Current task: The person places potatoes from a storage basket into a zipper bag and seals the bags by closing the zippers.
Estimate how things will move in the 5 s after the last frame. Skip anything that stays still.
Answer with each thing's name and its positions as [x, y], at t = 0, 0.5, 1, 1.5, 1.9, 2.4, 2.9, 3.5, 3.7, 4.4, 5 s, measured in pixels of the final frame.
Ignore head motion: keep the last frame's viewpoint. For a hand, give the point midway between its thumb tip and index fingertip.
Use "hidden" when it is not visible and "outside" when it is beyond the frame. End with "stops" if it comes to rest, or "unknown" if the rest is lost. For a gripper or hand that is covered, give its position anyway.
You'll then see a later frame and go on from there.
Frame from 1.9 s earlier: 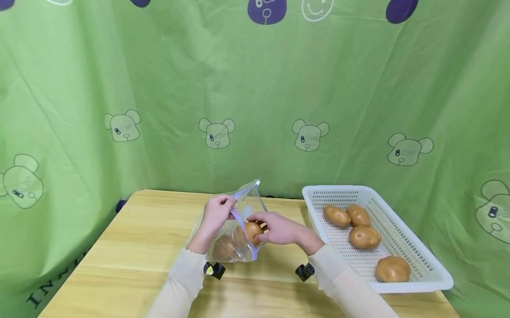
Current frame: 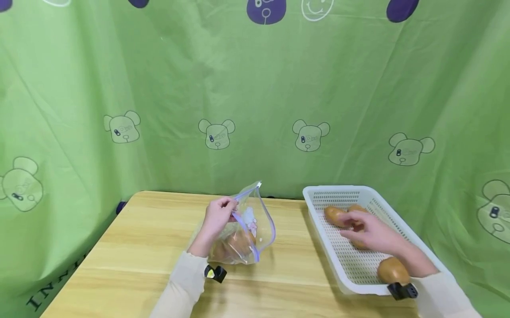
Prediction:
large brown potato: [394, 271] [394, 271] [394, 271] [393, 271] [392, 272] [387, 273] [384, 271] [379, 262] [379, 256] [361, 239] [315, 222]
right hand: [349, 226] [383, 238] [395, 250] [394, 256] [393, 258] [393, 263] [389, 262] [382, 254] [382, 250] [365, 232] [320, 216]

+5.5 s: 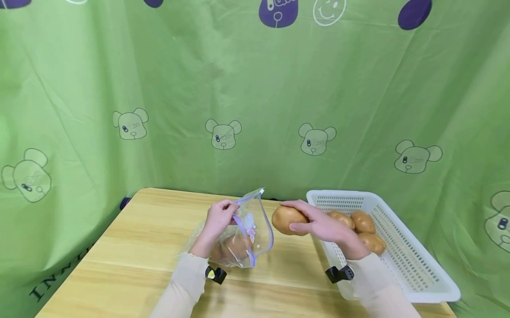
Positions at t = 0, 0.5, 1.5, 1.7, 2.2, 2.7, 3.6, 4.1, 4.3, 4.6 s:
large brown potato: [290, 220] [272, 218] [259, 223] [257, 222] [258, 223] [256, 225] [251, 225] [248, 225] [247, 227] [244, 228]
right hand: [296, 213] [281, 212] [271, 216] [272, 216] [269, 218] [269, 221] [267, 220] [265, 222] [267, 223] [270, 222]

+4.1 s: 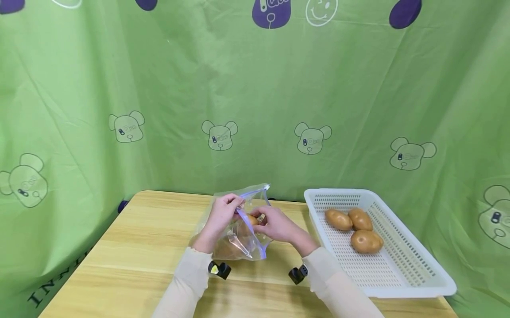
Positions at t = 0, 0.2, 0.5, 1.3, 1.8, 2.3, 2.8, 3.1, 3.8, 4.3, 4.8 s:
brown potato: [367, 241] [367, 241] [367, 241] [367, 241] [367, 241] [367, 241] [368, 242] [366, 242] [359, 244] [353, 245] [351, 239]
right hand: [263, 222] [265, 223] [268, 222] [320, 207] [352, 213] [365, 228] [367, 233] [368, 235] [361, 236] [355, 237] [353, 234]

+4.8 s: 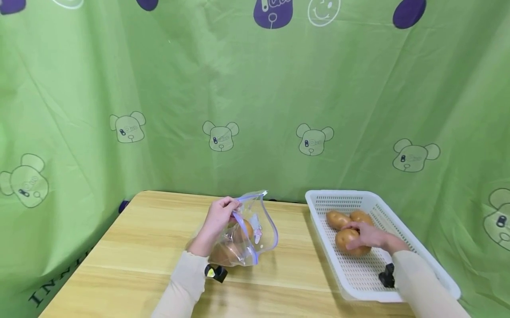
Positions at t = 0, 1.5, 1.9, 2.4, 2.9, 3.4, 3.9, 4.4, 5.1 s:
brown potato: [352, 242] [319, 216] [305, 216] [287, 218] [274, 225] [266, 229] [263, 233] [258, 233] [254, 233]
right hand: [355, 237] [324, 216] [314, 213] [297, 214] [284, 220] [275, 224] [271, 228] [266, 231] [266, 230]

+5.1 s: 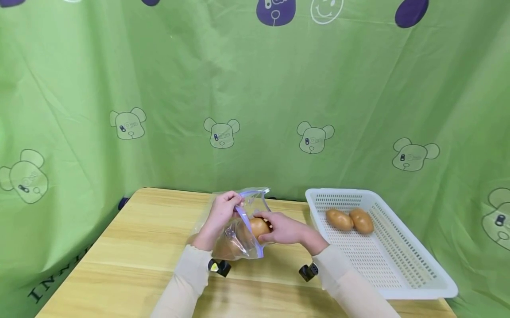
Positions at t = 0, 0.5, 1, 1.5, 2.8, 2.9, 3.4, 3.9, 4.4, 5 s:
clear zipper bag with purple seal: [237, 226] [241, 226] [242, 226] [245, 228] stops
right hand: [266, 227] [268, 225] [267, 225] [273, 226] [338, 201] [340, 201] [345, 208] [346, 212] [346, 219] [346, 222]

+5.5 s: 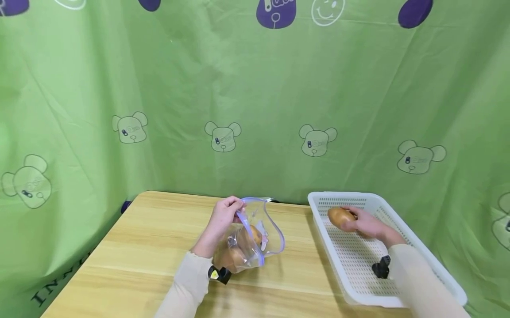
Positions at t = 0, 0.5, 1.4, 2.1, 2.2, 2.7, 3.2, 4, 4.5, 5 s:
oblong brown potato: [343, 218] [339, 210] [294, 222] [268, 231] [266, 231] [261, 230] [257, 229] [251, 231] [250, 232] [245, 234]
right hand: [352, 214] [348, 205] [305, 218] [278, 225] [277, 226] [272, 226] [269, 226] [266, 229] [267, 228] [269, 232]

